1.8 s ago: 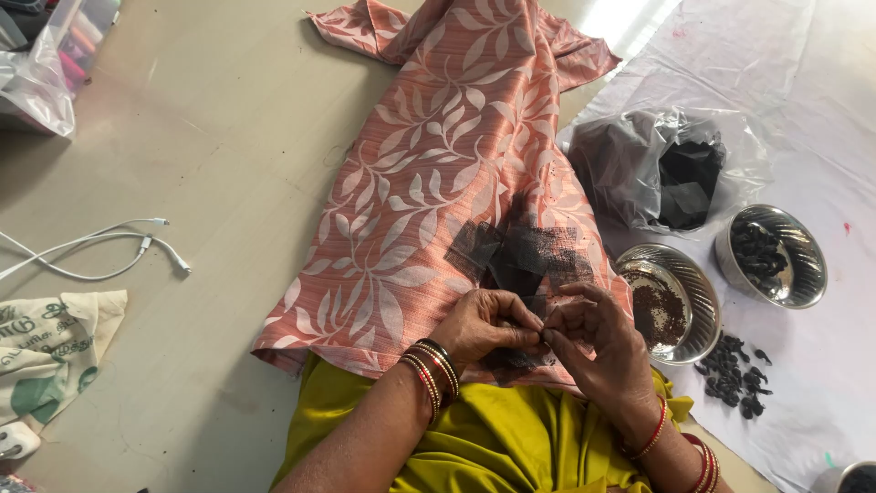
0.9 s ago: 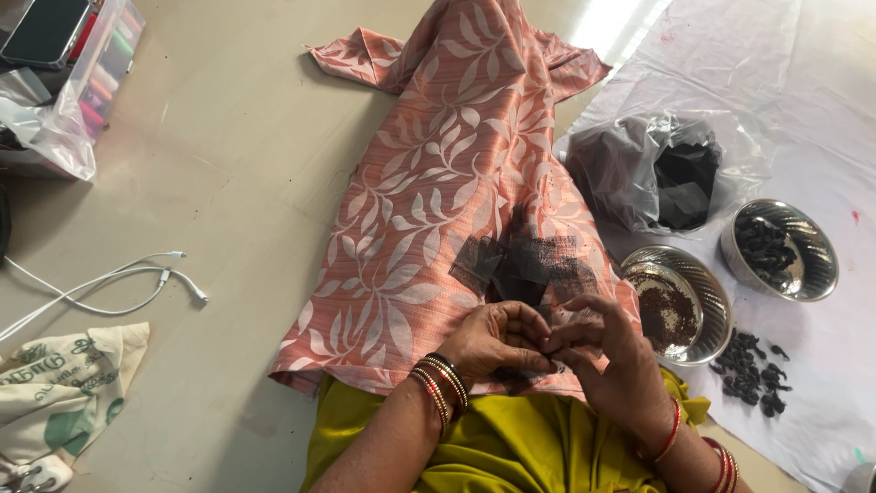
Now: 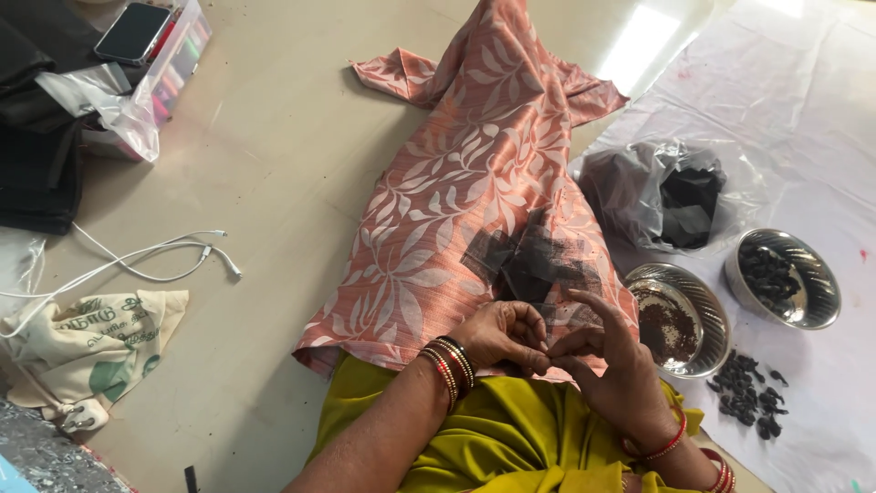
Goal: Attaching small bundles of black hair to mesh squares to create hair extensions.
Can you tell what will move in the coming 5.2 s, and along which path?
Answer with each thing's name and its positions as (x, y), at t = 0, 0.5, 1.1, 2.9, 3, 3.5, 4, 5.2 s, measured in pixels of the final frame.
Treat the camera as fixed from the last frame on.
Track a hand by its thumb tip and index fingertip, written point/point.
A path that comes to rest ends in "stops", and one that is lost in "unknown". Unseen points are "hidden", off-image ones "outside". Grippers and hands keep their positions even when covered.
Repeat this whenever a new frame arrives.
small twisted black mesh bundle: (547, 357) (548, 358) (546, 352) (564, 352) (561, 363) (567, 349) (559, 339) (543, 330)
left hand: (543, 359)/(541, 336) (543, 362)/(532, 339) (540, 358)/(531, 338) (568, 353)/(562, 361) (569, 361)/(563, 364) (567, 341)/(567, 338) (555, 339)/(555, 335) (549, 340)/(543, 316)
right hand: (557, 359)/(576, 294) (557, 364)/(577, 297) (557, 376)/(550, 336) unknown

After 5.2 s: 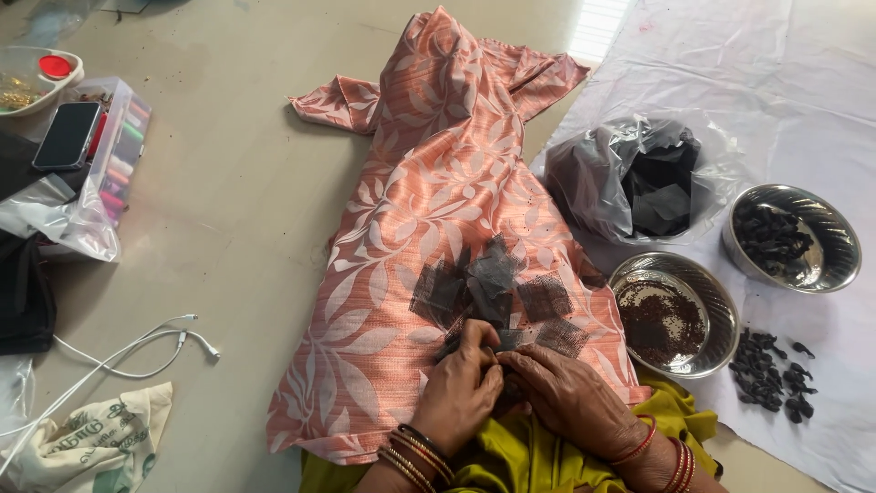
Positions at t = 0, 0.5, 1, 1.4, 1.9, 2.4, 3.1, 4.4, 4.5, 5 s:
small twisted black mesh bundle: (494, 356) (528, 359) (522, 367) (529, 367) (513, 367) (537, 382) (519, 360) (513, 336) (520, 344) (505, 337)
left hand: (500, 367)/(490, 342) (502, 392)/(527, 335) (506, 392)/(510, 384) (526, 388)/(519, 375) (510, 381)/(501, 384) (536, 399)/(521, 378) (528, 389)/(516, 380) (513, 343)/(502, 348) (516, 353)/(508, 346) (505, 344)/(495, 346)
right hand: (517, 393)/(505, 358) (522, 398)/(514, 368) (524, 390)/(528, 391) (534, 372)/(536, 390) (523, 389)/(524, 372) (543, 397)/(549, 397) (531, 374)/(526, 376) (521, 355)/(521, 350) (521, 348)/(523, 366) (519, 343)/(510, 327)

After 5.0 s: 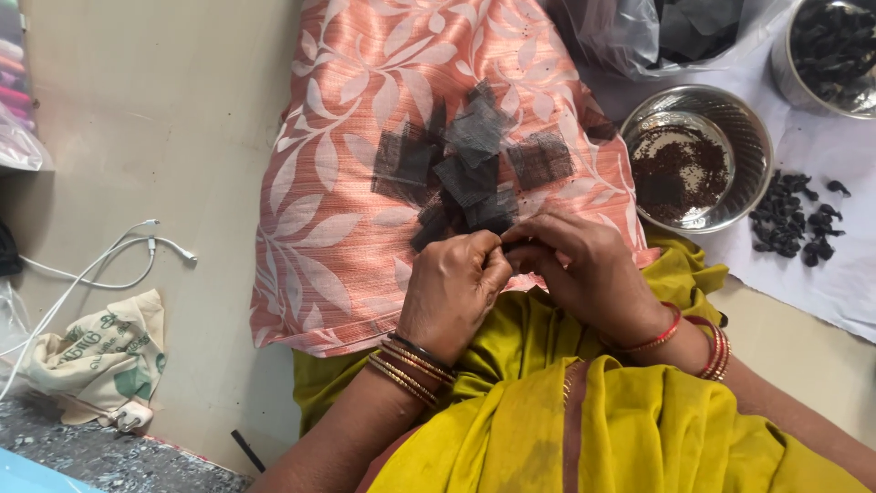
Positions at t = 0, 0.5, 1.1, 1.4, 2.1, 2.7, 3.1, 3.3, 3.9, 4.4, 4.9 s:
small twisted black mesh bundle: (506, 246) (514, 247) (567, 218) (791, 175) hidden hidden hidden hidden hidden hidden hidden
black mesh square: hidden hidden hidden hidden hidden (457, 233) (457, 233) (462, 225) (497, 199) (461, 238) (467, 256)
left hand: (506, 256)/(494, 258) (508, 265)/(497, 262) (513, 267)/(501, 256) (500, 275)/(487, 270) (465, 249)/(461, 243) (394, 224)/(389, 190) (396, 219)/(400, 190) (395, 221)/(399, 190) (434, 225)/(462, 235) (451, 228)/(470, 233) (465, 239)/(482, 238)
right hand: (524, 253)/(512, 235) (529, 242)/(516, 228) (563, 231)/(559, 213) (799, 183)/(806, 174) (873, 236)/outside (497, 241)/(485, 204) (489, 222)/(482, 199) (449, 234)/(443, 194) (523, 198)/(517, 190) (635, 158)/(639, 141) (653, 175)/(646, 160)

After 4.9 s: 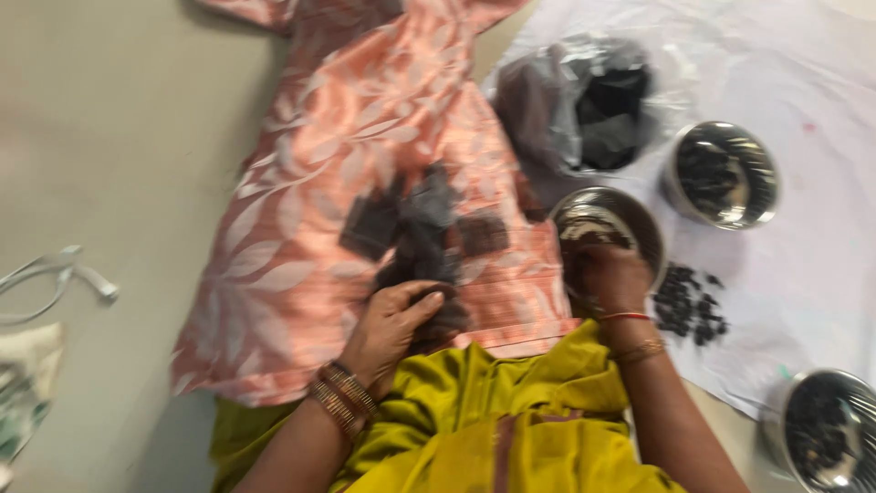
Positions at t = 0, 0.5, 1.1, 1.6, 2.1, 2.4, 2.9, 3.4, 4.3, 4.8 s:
black mesh square: (438, 310) (444, 314) (447, 313) (445, 310) (448, 301) (445, 298) (445, 294) (453, 296) stops
left hand: (439, 293)/(453, 294) (442, 297)/(458, 297) (441, 298)/(459, 296) (434, 295)/(454, 281) (442, 312)/(456, 285) (441, 308)/(457, 284) (445, 307)/(464, 283) (444, 305)/(464, 281) (442, 306)/(459, 291) (455, 309)/(473, 291)
right hand: (591, 260)/(586, 247) (610, 256)/(613, 252) (581, 248)/(575, 232) (581, 251)/(584, 238) (581, 259)/(580, 248) (574, 256)/(568, 242) (445, 300)/(431, 291) (453, 292)/(432, 287) (568, 257)/(562, 237) (486, 310)/(471, 296)

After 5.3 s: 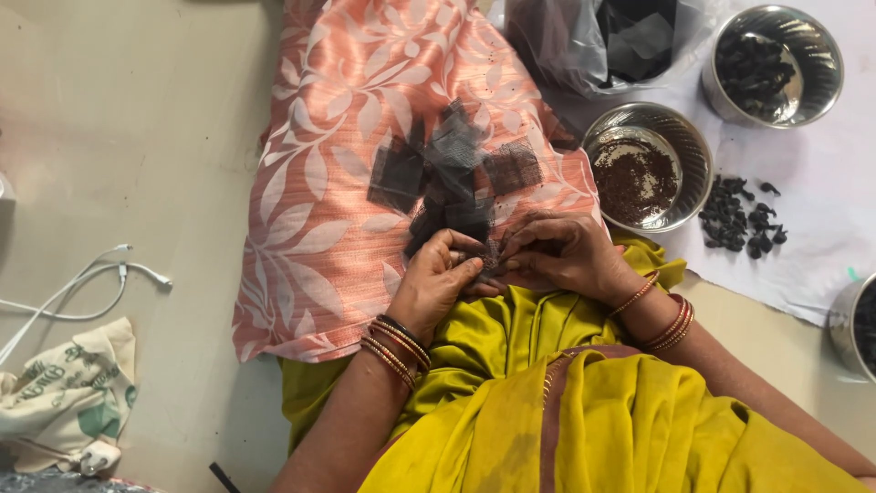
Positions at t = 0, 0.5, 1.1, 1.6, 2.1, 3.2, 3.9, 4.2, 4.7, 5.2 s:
black mesh square: (490, 257) (490, 264) (497, 256) (490, 253) (484, 261) (496, 270) (495, 278) (492, 279) (479, 274) (480, 276)
left hand: (481, 261)/(483, 249) (483, 255)/(485, 252) (485, 256)/(493, 250) (483, 255)/(483, 246) (478, 247)/(467, 223) (488, 265)/(458, 201) (484, 275)/(488, 272) (483, 278)/(484, 273) (484, 275)/(466, 271) (482, 279)/(464, 267)
right hand: (516, 264)/(512, 255) (505, 264)/(504, 249) (511, 258)/(511, 238) (505, 250)/(498, 217) (495, 268)/(488, 194) (509, 267)/(499, 184) (505, 274)/(503, 214) (506, 276)/(493, 241) (500, 300)/(477, 255) (490, 307)/(491, 280)

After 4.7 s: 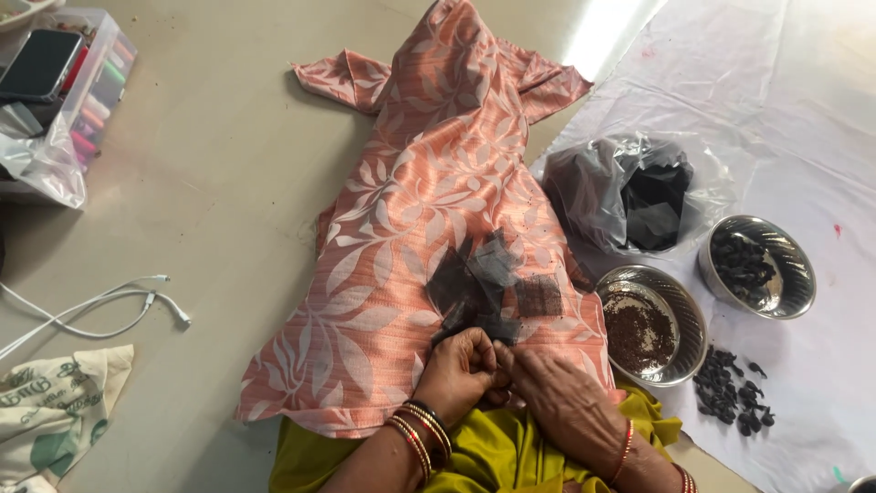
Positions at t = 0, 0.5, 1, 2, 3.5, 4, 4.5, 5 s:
black mesh square: (502, 370) (501, 372) (512, 374) (523, 384) (527, 385) (529, 386) (523, 365) (510, 371)
left hand: (504, 372)/(490, 364) (501, 376)/(488, 360) (509, 378)/(516, 370) (515, 393)/(523, 377) (511, 394)/(519, 384) (520, 394)/(523, 389) (502, 373)/(509, 370) (500, 370)/(500, 371)
right hand: (519, 398)/(506, 351) (507, 403)/(511, 378) (511, 398)/(522, 381) (531, 387)/(543, 401) (535, 393)/(527, 340) (536, 386)/(526, 344) (541, 375)/(538, 349) (521, 393)/(529, 374)

